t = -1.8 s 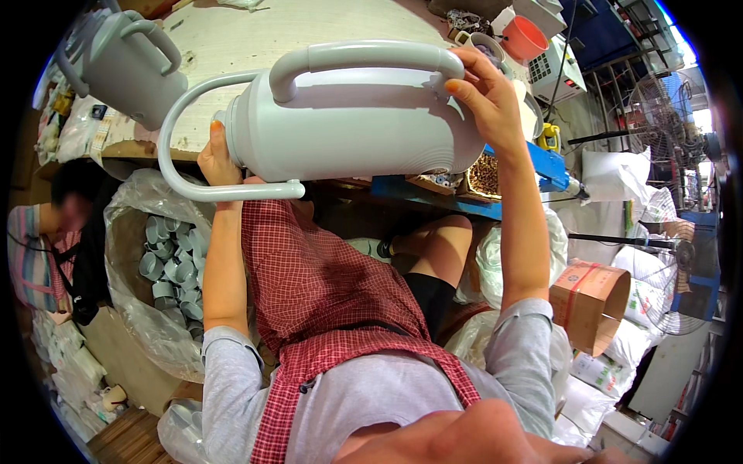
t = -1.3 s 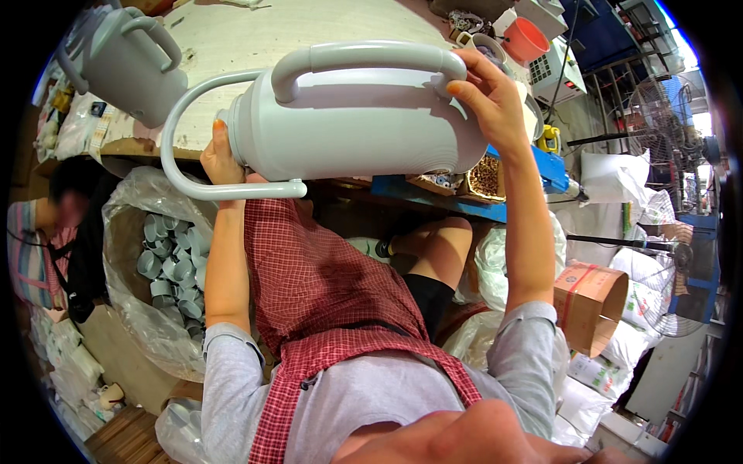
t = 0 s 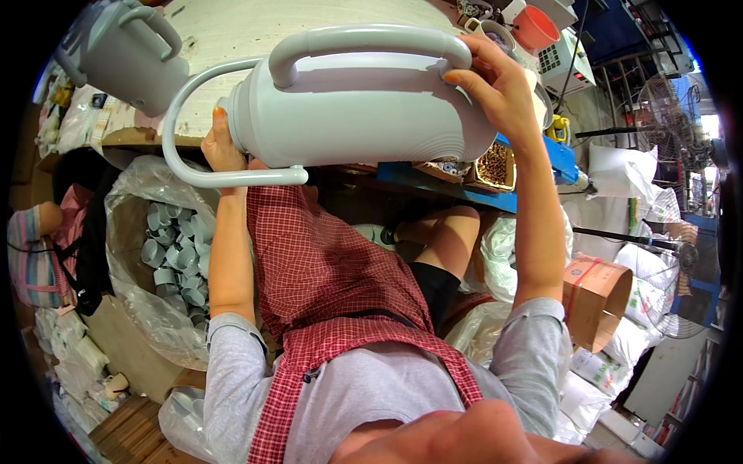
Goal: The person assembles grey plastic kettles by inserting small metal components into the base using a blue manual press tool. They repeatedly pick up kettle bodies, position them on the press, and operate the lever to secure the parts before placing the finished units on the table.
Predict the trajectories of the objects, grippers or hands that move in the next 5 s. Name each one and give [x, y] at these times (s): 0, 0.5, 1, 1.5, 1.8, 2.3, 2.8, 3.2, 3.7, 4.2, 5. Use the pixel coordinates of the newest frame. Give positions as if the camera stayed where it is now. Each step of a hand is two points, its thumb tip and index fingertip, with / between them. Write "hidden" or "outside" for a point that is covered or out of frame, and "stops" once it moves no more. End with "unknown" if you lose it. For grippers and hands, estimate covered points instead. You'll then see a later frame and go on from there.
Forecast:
grey plastic kettle body with handles: [360, 109] [350, 110] [358, 106] [282, 170] [365, 211] [381, 238] [344, 266] [287, 267] [202, 237] [159, 58] hidden
round grey kettle base cap: hidden hidden [500, 403] [491, 385] [500, 384] [574, 368] outside [461, 307] [338, 234] [207, 109] hidden
left hand: [216, 111]/[246, 115] [205, 118]/[227, 114] [228, 102]/[244, 98] [246, 152]/[260, 147] [270, 174]/[287, 171] [223, 209]/[247, 194] [194, 211]/[213, 199] [137, 300]/[166, 297] [58, 232]/[75, 247] [120, 8]/[123, 4] [476, 90]/[481, 74]
right hand: [450, 73]/[447, 46] [446, 81]/[449, 54] [470, 116]/[488, 91] [454, 386]/[473, 379] [478, 384]/[494, 378] [474, 320]/[511, 273] [433, 353]/[468, 333] [449, 258]/[440, 228] [406, 199]/[389, 190] [402, 214]/[391, 208] [465, 356]/[462, 355]

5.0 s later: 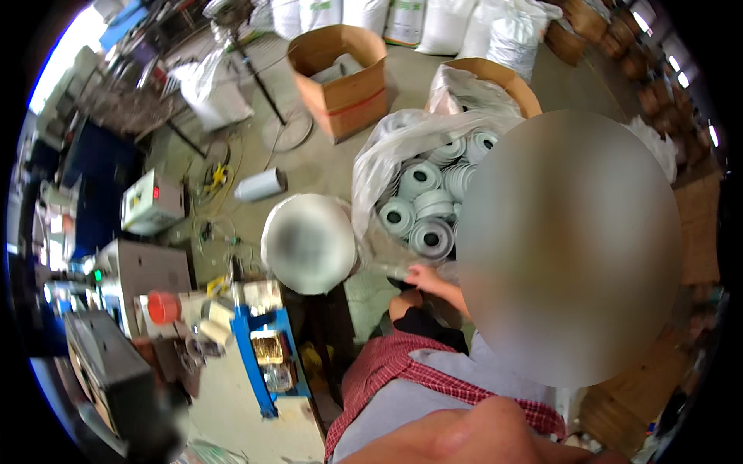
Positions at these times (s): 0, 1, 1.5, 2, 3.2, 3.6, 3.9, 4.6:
clear plastic bag of base caps: [424, 197] [432, 198] [430, 203] [427, 216] [430, 193] stops
stack of grey base caps: hidden [408, 127] [408, 127] [408, 127] [408, 127] [408, 127] [401, 134] [418, 186]
stack of grey base caps: hidden [448, 144] [448, 144] [448, 144] [437, 123] [428, 148] [428, 148] hidden
stack of grey base caps: hidden [489, 153] [489, 153] [489, 153] [466, 161] [422, 222] stops
stack of grey base caps: hidden [505, 216] [505, 216] [505, 216] [505, 216] [508, 217] [488, 214] [463, 216]
left hand: [252, 402]/[244, 401] [389, 125]/[388, 131] [346, 170]/[355, 164] [359, 232]/[365, 229] [440, 160]/[435, 153] [400, 203]/[394, 209] [394, 135]/[380, 126] [413, 193]/[397, 171]
right hand: [409, 277]/[412, 273] [503, 153]/[494, 158] [526, 231]/[522, 223] [466, 312]/[472, 294] [471, 166]/[481, 154] [505, 200]/[518, 192] [504, 202]/[512, 196] [461, 218]/[479, 203]

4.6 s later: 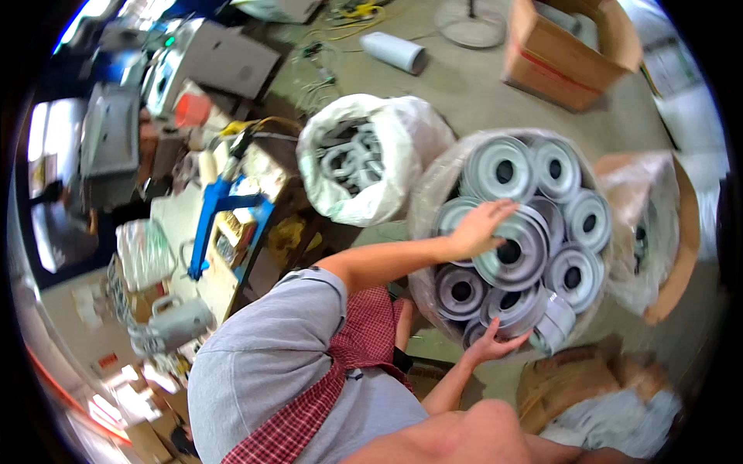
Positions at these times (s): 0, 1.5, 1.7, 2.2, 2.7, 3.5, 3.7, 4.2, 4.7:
grey U-shaped plastic handle: hidden [177, 250] [167, 261] [122, 274] [166, 300] [253, 292] [265, 308] [246, 300] [245, 339]
grey U-shaped plastic handle: hidden [214, 156] [214, 156] [214, 156] [214, 156] [214, 156] [214, 156] [214, 156] [230, 138]
left hand: [501, 242]/[515, 203] [195, 264]/[191, 259] [180, 274]/[175, 270] [138, 300]/[132, 296] [145, 304]/[147, 294] [222, 241]/[226, 245] [236, 253]/[237, 261] [224, 287]/[233, 306] [225, 351]/[233, 363]
right hand: [502, 318]/[532, 328] [353, 281]/[358, 275] [338, 280]/[343, 274] [277, 276]/[279, 266] [170, 245]/[173, 235] [271, 254]/[277, 251] [268, 268]/[274, 274] [225, 243]/[230, 244] [235, 167]/[236, 162]

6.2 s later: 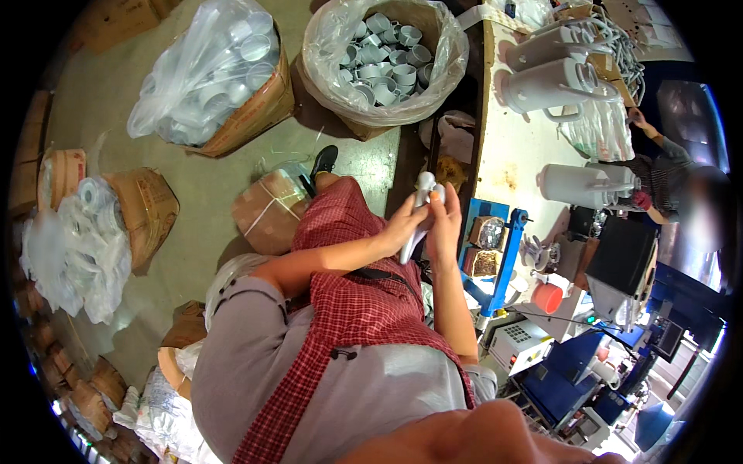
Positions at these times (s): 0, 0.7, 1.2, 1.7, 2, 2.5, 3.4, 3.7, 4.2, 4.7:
grey U-shaped plastic handle: [412, 230] [403, 192] [377, 228] [384, 217] [404, 194] [385, 152] [385, 214] [418, 158] [458, 57] [461, 71]
grey U-shaped plastic handle: [423, 220] [425, 187] [400, 226] [405, 213] [425, 185] [406, 151] [406, 208] [437, 152] [454, 59] hidden
white woven sack: [455, 133] [455, 133] [462, 149] [455, 135] [459, 120] [459, 120] [459, 120] [459, 120] hidden hidden
left hand: [430, 208]/[431, 192] [433, 160]/[433, 155] [438, 159]/[438, 159] [428, 152]/[425, 153] [437, 132]/[444, 128] [409, 97]/[424, 91] [415, 103]/[411, 100] [405, 102]/[398, 104] [398, 116]/[390, 119] [389, 130]/[393, 124]
right hand: [434, 196]/[444, 185] [407, 194]/[418, 196] [391, 221]/[396, 226] [395, 209]/[400, 214] [409, 182]/[419, 186] [395, 148]/[399, 152] [396, 203]/[397, 206] [421, 147]/[428, 151] [450, 73]/[464, 58] [454, 73]/[458, 77]

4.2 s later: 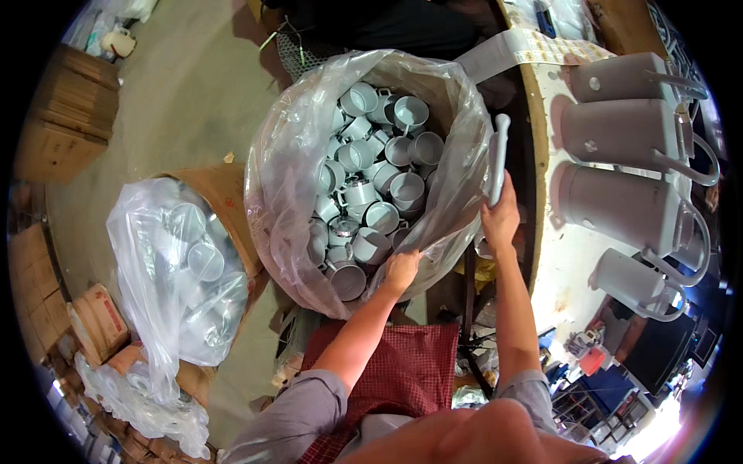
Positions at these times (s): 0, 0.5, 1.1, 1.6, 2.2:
grey U-shaped plastic handle: [497, 168] [488, 125] hidden hidden hidden
left hand: [423, 255]/[414, 258] [416, 281]/[419, 271] [417, 287]/[424, 266] [416, 288]/[425, 267] [420, 291]/[427, 273]
right hand: [488, 203]/[508, 172] [480, 133]/[484, 134] [471, 91]/[473, 86] [483, 74]/[487, 71] [476, 130]/[479, 129]

